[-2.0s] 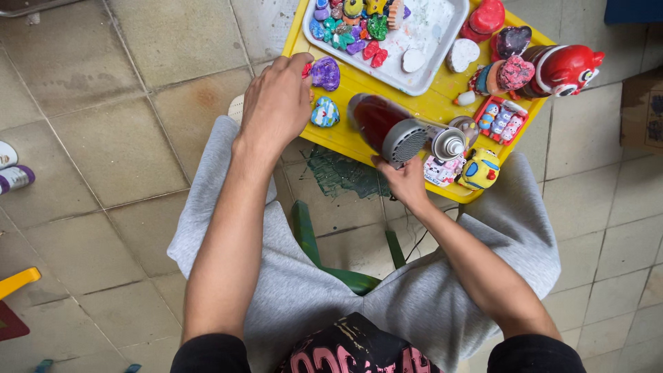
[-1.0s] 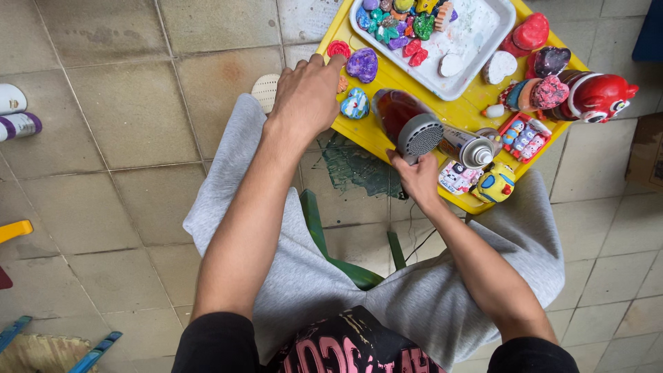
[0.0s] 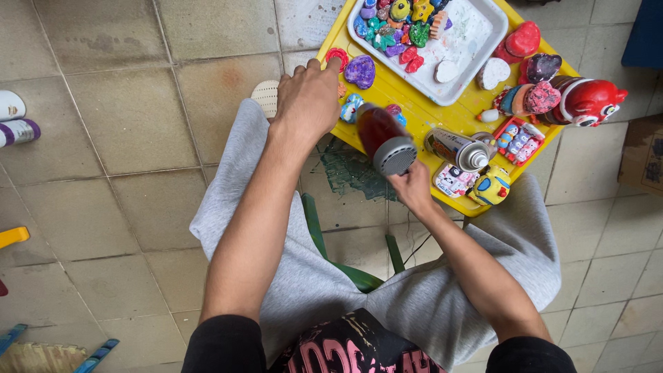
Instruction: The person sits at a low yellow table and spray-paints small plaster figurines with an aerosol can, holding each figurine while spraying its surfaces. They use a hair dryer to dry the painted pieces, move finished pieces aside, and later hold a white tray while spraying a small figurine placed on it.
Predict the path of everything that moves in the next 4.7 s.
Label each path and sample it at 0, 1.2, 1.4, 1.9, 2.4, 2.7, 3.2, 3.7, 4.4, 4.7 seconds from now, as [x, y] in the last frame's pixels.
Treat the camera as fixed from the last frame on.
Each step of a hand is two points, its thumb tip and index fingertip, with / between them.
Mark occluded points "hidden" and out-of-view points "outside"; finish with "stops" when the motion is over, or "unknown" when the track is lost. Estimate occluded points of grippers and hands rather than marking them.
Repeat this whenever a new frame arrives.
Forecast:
red and silver hair dryer: [384, 139] [397, 130] [405, 144] [353, 136] [321, 116] [301, 134] [285, 113] [303, 118] [308, 114] [293, 104]
aerosol spray can: [455, 149] [455, 149] [455, 149] [455, 149] [452, 160] [450, 158] [448, 157] [447, 154] [435, 153] [432, 153]
left hand: [325, 100]/[329, 65] [441, 177]/[449, 158] [430, 185]/[385, 119] [356, 168]/[353, 168] [329, 150]/[327, 148] [322, 165]/[321, 163] [314, 143]/[310, 140] [322, 149]/[316, 145] [329, 148]/[324, 143] [320, 135]/[312, 128]
right hand: [384, 169]/[388, 164] [390, 172]/[400, 153] [384, 183]/[389, 178] [399, 219]/[405, 194] [440, 185]/[482, 153] [441, 180]/[480, 151] [439, 180]/[477, 149] [437, 170]/[473, 146] [423, 170]/[458, 144] [421, 173]/[452, 143]

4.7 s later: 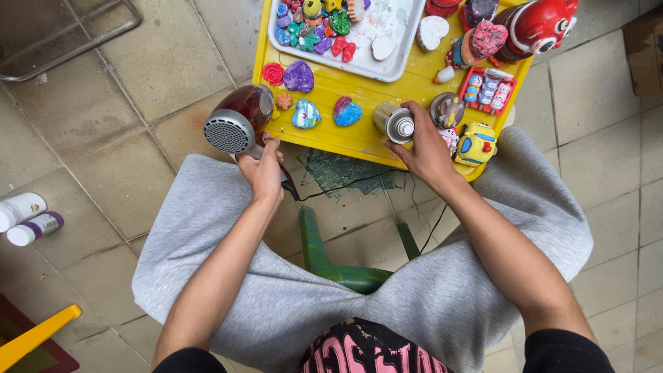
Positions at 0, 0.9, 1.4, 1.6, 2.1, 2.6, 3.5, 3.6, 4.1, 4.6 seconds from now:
red and silver hair dryer: [240, 118] [281, 123] [288, 124] [277, 120] [349, 154] [353, 151] [347, 138] [363, 152] [370, 160] [362, 154]
left hand: [277, 139]/[268, 135] [297, 151]/[293, 148] [304, 153]/[295, 155] [299, 146]/[289, 146] [330, 189]/[323, 170] [330, 187]/[328, 166] [332, 183]/[324, 155] [338, 190]/[335, 165] [342, 192]/[341, 167] [333, 185]/[333, 164]
right hand: [386, 144]/[406, 104] [387, 142]/[409, 101] [388, 143]/[410, 102] [388, 142]/[410, 101] [388, 141]/[411, 99] [389, 138]/[410, 98] [390, 144]/[412, 103] [391, 144]/[414, 104] [396, 144]/[421, 105] [398, 144]/[421, 105]

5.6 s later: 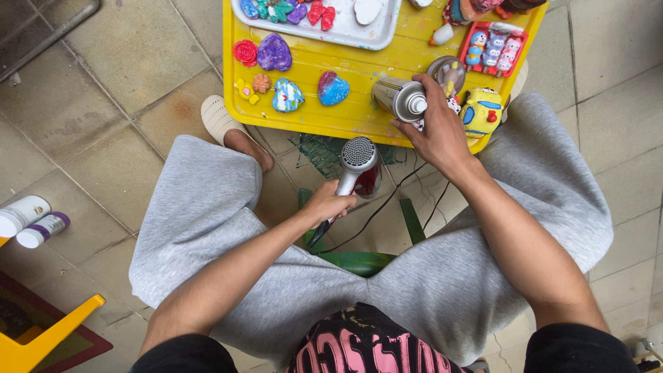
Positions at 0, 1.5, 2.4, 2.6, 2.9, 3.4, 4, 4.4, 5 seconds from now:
aerosol spray can: [399, 97] [422, 159] [352, 98] [342, 84] [389, 112] [468, 176] [420, 210] [387, 218] [420, 152]
blue and red heart figurine: [333, 89] [333, 89] [309, 69] [309, 56] stops
left hand: [353, 203]/[350, 199] [354, 162]/[344, 167] [375, 172]/[366, 162] [376, 179]/[369, 166] [385, 175]/[376, 162] [351, 180]/[343, 172] [331, 144]/[317, 132] [346, 221]/[349, 172] [348, 193]/[323, 147]
right hand: [394, 124]/[419, 76] [408, 179]/[425, 136] [336, 117]/[360, 75] [324, 99]/[352, 55] [384, 124]/[413, 80] [533, 162]/[490, 100] [418, 212]/[455, 147] [404, 221]/[415, 138] [398, 143]/[471, 106]

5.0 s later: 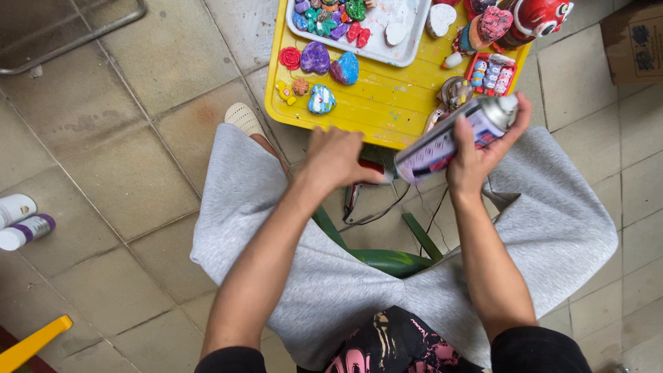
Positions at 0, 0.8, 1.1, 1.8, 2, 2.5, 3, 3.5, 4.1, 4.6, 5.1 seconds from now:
aerosol spray can: [452, 140] [403, 121] [370, 117] [378, 124] [381, 129] [380, 130] [378, 120] [383, 122] [373, 109] [375, 108] [367, 106]
left hand: [383, 180]/[358, 142] [300, 81]/[275, 65] [277, 64]/[253, 38] [281, 64]/[263, 37] [285, 65]/[267, 39] [294, 68]/[276, 41] [305, 72]/[287, 49] [308, 76]/[290, 50] [314, 76]/[294, 51] [314, 75]/[297, 51] [312, 73]/[289, 46]
right hand: [433, 132]/[495, 101] [380, 121]/[401, 86] [364, 122]/[366, 86] [369, 128]/[378, 98] [373, 134]/[384, 104] [371, 130]/[387, 102] [365, 127]/[377, 96] [370, 125]/[385, 93] [360, 113]/[373, 80] [358, 106]/[372, 71] [352, 106]/[363, 69]

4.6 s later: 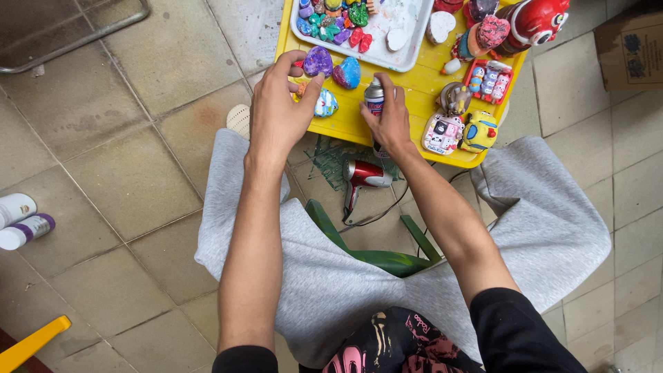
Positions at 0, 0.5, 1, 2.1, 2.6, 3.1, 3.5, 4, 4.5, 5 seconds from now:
aerosol spray can: [376, 111] [368, 109] [375, 101] [336, 89] [332, 84] [340, 98] [336, 107] [353, 107] [328, 104] [333, 110]
left hand: [321, 78]/[305, 55] [319, 76]/[297, 50] [312, 71]/[289, 44] [288, 58]/[264, 34] [287, 56]/[262, 32] [290, 57]/[264, 33] [293, 55]/[267, 32] [292, 54]/[268, 31] [294, 52]/[269, 28] [290, 53]/[264, 29]
right hand: [360, 109]/[374, 75] [354, 109]/[365, 73] [356, 95]/[366, 54] [322, 95]/[318, 46] [314, 87]/[310, 38] [323, 100]/[319, 53] [331, 119]/[322, 80] [336, 127]/[308, 102] [317, 114]/[312, 72] [324, 129]/[311, 92]

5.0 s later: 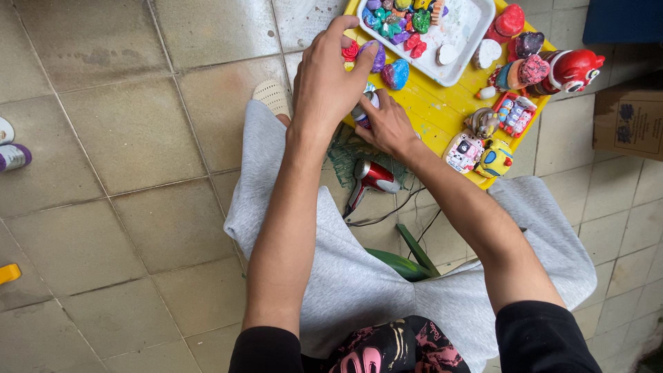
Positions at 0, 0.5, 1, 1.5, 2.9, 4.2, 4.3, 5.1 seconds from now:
aerosol spray can: [373, 113] [370, 99] [387, 130] [404, 128] [411, 92] [420, 125] [421, 125] [500, 200]
left hand: [373, 48]/[351, 18] [374, 48]/[352, 18] [380, 55]/[361, 24] [381, 57]/[362, 26] [384, 59]/[365, 28] [392, 74]/[374, 47] [391, 75]/[373, 46] [417, 131]/[407, 127]
right hand: [358, 129]/[357, 90] [351, 108]/[356, 66] [376, 146]/[378, 111] [387, 126]/[400, 92] [394, 93]/[404, 47] [408, 106]/[431, 79] [408, 106]/[430, 78] [480, 193]/[530, 163]

